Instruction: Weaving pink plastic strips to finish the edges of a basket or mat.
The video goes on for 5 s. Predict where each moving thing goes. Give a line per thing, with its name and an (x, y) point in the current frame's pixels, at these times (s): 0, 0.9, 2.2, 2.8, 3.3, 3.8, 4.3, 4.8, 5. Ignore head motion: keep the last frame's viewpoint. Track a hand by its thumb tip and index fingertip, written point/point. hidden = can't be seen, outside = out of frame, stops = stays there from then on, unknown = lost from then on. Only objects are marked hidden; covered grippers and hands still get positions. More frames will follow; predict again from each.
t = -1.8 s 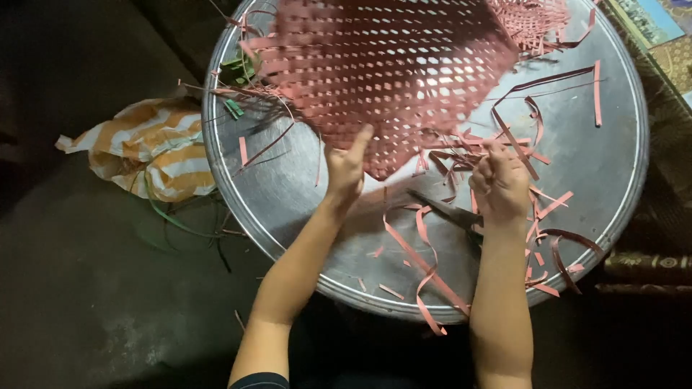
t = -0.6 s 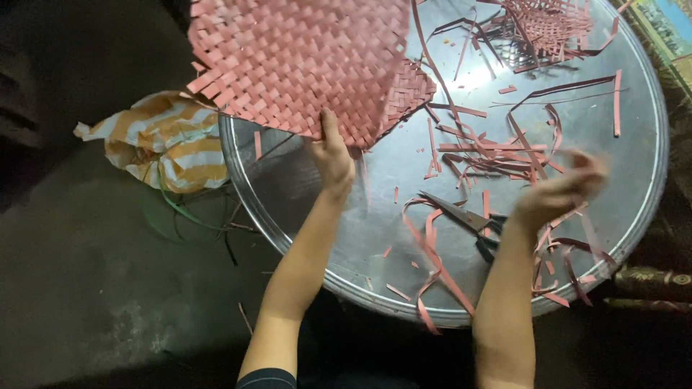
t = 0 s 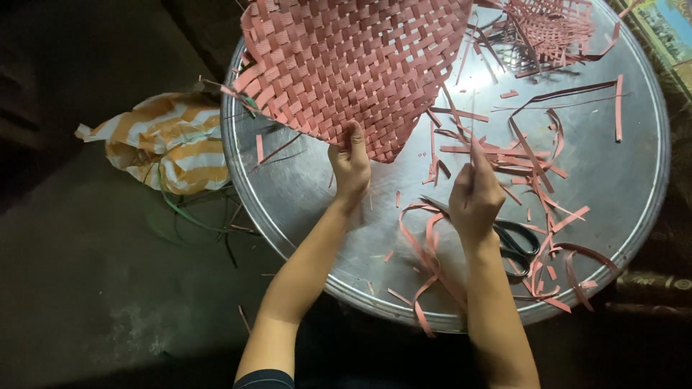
pink mat with fine open weave: (351, 59) (401, 63) (436, 75) (398, 75) (399, 84) (384, 89) (385, 91) stops
long thin pink binding strip: (472, 124) (421, 163) hidden hidden hidden (433, 158) stops
left hand: (356, 132)/(359, 122) (385, 136)/(375, 116) (380, 149)/(386, 164) (370, 125)/(385, 117) (377, 121)/(396, 124) (384, 135)/(362, 125) (413, 154)/(422, 136) (422, 164)/(432, 159) (423, 167)/(432, 163)
right hand: (469, 164)/(472, 139) (444, 173)/(442, 172) (429, 176)/(425, 175) (417, 175)/(436, 163) (414, 177)/(425, 171) (436, 165)/(438, 165) (442, 163)/(438, 160) (437, 162)/(441, 159) (445, 159)/(449, 152)

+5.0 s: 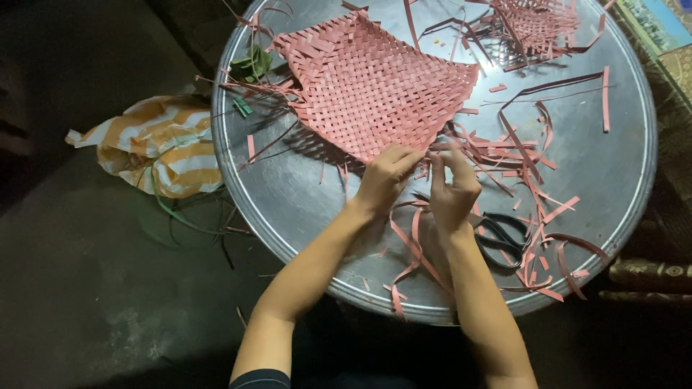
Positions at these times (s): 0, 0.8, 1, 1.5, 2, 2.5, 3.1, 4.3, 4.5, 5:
pink mat with fine open weave: (378, 91) (376, 92) (376, 90) (377, 91) (376, 90) (379, 88) (381, 84) (384, 81) (386, 76) (399, 73)
long thin pink binding strip: (427, 155) (419, 160) (419, 159) (424, 159) (430, 155) (431, 154) (426, 156) (427, 154) (424, 150) (494, 184)
left hand: (416, 162)/(425, 158) (417, 162)/(415, 158) (419, 163)/(419, 160) (414, 163)/(412, 162) (412, 167)/(407, 167) (421, 161)/(415, 162) (415, 162)/(408, 164) (362, 132)/(339, 130) (369, 133)/(340, 127) (374, 136)/(362, 122)
right hand: (437, 153)/(440, 146) (424, 159)/(424, 158) (423, 160)/(424, 159) (437, 158)/(439, 157) (446, 157)/(446, 157) (443, 159)/(443, 159) (443, 157)/(442, 160) (435, 164)/(435, 165) (432, 166)/(431, 166) (439, 156)/(442, 150)

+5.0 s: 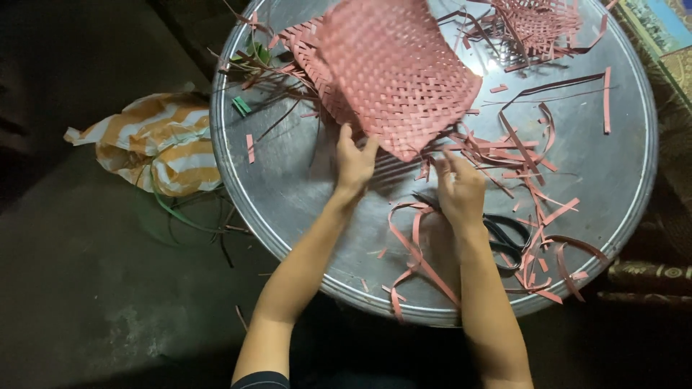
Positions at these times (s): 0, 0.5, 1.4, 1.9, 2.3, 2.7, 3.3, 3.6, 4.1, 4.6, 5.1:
pink mat with fine open weave: (398, 73) (483, 88) (539, 89) (504, 103) (485, 109) (484, 111) (481, 112) (479, 107) (514, 105) (468, 108) (381, 62)
pink mat with herringbone weave: (311, 59) (311, 59) (366, 58) (334, 67) (376, 85) (395, 94) (378, 86) (336, 75) (405, 108) (615, 103) (644, 126)
long thin pink binding strip: (494, 188) (563, 222) (541, 208) (539, 231) (533, 224) (527, 216) (527, 216) (527, 216) (527, 216) (527, 216) (442, 230)
left hand: (373, 137)/(361, 122) (374, 128)/(355, 108) (344, 91)/(335, 90) (365, 123)/(356, 107) (385, 143)/(381, 131) (396, 136)/(394, 140) (388, 123)/(387, 157) (364, 137)/(356, 126) (368, 172)/(392, 154) (421, 151)/(406, 154) (318, 105)/(315, 93)
right hand: (438, 158)/(441, 152) (472, 154)/(467, 163) (491, 144)/(484, 175) (462, 155)/(462, 152) (444, 161)/(441, 161) (442, 161)/(439, 170) (447, 165)/(453, 171) (456, 156)/(462, 147) (433, 181)/(460, 141) (529, 160)/(521, 157) (563, 166)/(541, 158)

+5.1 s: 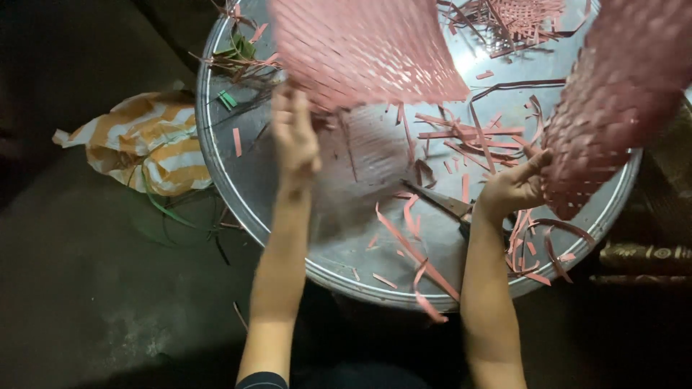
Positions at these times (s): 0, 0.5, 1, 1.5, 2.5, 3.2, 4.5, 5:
pink mat with fine open weave: (362, 45) (343, 111) (409, 165) (379, 185) (393, 200) (379, 196) (367, 203) (372, 202)
pink mat with herringbone weave: (616, 97) (619, 103) (620, 119) (452, 83) (422, 105) (421, 108) (420, 108) (408, 112)
long thin pink binding strip: (431, 208) (245, 236) (195, 201) (173, 196) stops
left hand: (302, 93)/(299, 81) (174, 42)/(177, 20) (348, 100)/(353, 98) (311, 110)/(319, 116) (328, 101)/(329, 89) (335, 102)/(325, 85) (333, 100)/(317, 71) (338, 102)/(324, 79)
right hand: (546, 147)/(526, 139) (554, 154)/(524, 147) (593, 159)/(575, 158) (467, 156)/(453, 157) (448, 150)/(458, 176) (445, 153)/(446, 153) (451, 170)/(455, 186) (464, 139)/(524, 133)

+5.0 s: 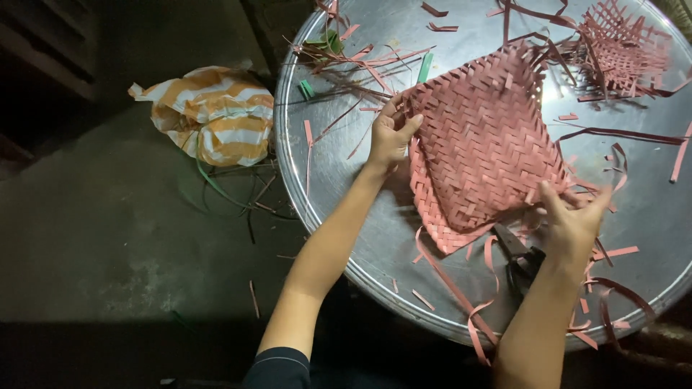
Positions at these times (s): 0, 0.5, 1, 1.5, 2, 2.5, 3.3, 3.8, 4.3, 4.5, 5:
pink mat with fine open weave: (435, 221) (433, 181) (434, 175) (433, 171) (427, 178) stops
pink mat with herringbone weave: (487, 140) (502, 151) (507, 154) (507, 156) (506, 162) (507, 162) (507, 162) (507, 162) (505, 162) (506, 161) (515, 157)
long thin pink binding strip: (308, 178) (308, 178) (308, 178) (308, 178) (389, 182) (375, 203) (361, 90) (163, 57) (404, 115) (407, 108) (422, 131)
left hand: (422, 117)/(411, 92) (436, 126)/(430, 103) (436, 127)/(431, 107) (418, 114)/(425, 107) (402, 138)/(407, 128) (393, 163)/(411, 152) (373, 102)/(379, 89) (190, 72)/(200, 49) (392, 120)/(396, 117) (390, 105)/(398, 99) (402, 132)/(410, 127)
right hand: (545, 180)/(610, 187) (419, 202)/(444, 157) (424, 203)/(432, 164) (426, 203)/(433, 165) (426, 206)/(429, 169) (425, 204)/(431, 169) (422, 198)/(434, 168) (435, 191)/(439, 169) (447, 186)/(456, 159) (449, 185)/(459, 158) (475, 181)/(483, 157)

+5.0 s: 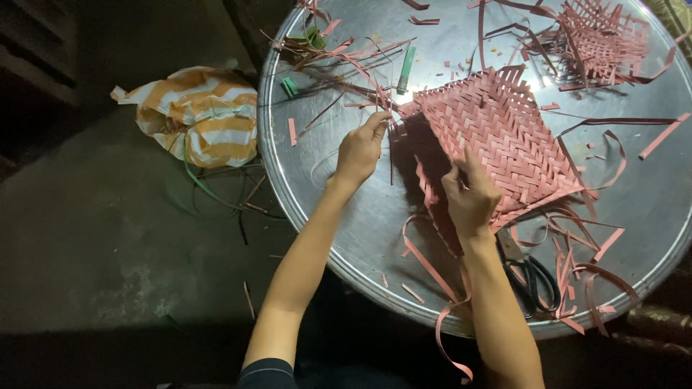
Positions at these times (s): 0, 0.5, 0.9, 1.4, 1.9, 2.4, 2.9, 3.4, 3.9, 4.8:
pink mat with fine open weave: (432, 184) (442, 181) (445, 179) (440, 185) (436, 111) stops
pink mat with herringbone weave: (497, 146) (504, 140) (505, 138) (500, 140) (498, 141) (502, 145) (510, 148) (518, 149) (515, 150) (514, 156)
long thin pink binding strip: (389, 119) (350, 144) (348, 154) (339, 165) (337, 165) (347, 154) (366, 144) (452, 150) (454, 152) hidden
left hand: (384, 125)/(393, 119) (409, 120)/(419, 112) (425, 118)/(429, 114) (416, 121)/(420, 121) (408, 127)/(416, 126) (426, 140)/(435, 132) (433, 148)/(442, 147) (445, 153)/(453, 151) (450, 161)/(453, 156) (442, 155)/(446, 154)
right hand: (459, 172)/(466, 147) (476, 173)/(488, 148) (483, 175)/(499, 150) (472, 176)/(476, 160) (465, 183)/(463, 169) (438, 182)/(460, 154) (444, 168)/(464, 143) (465, 163)/(461, 148) (473, 163)/(464, 158) (457, 170)/(460, 159)

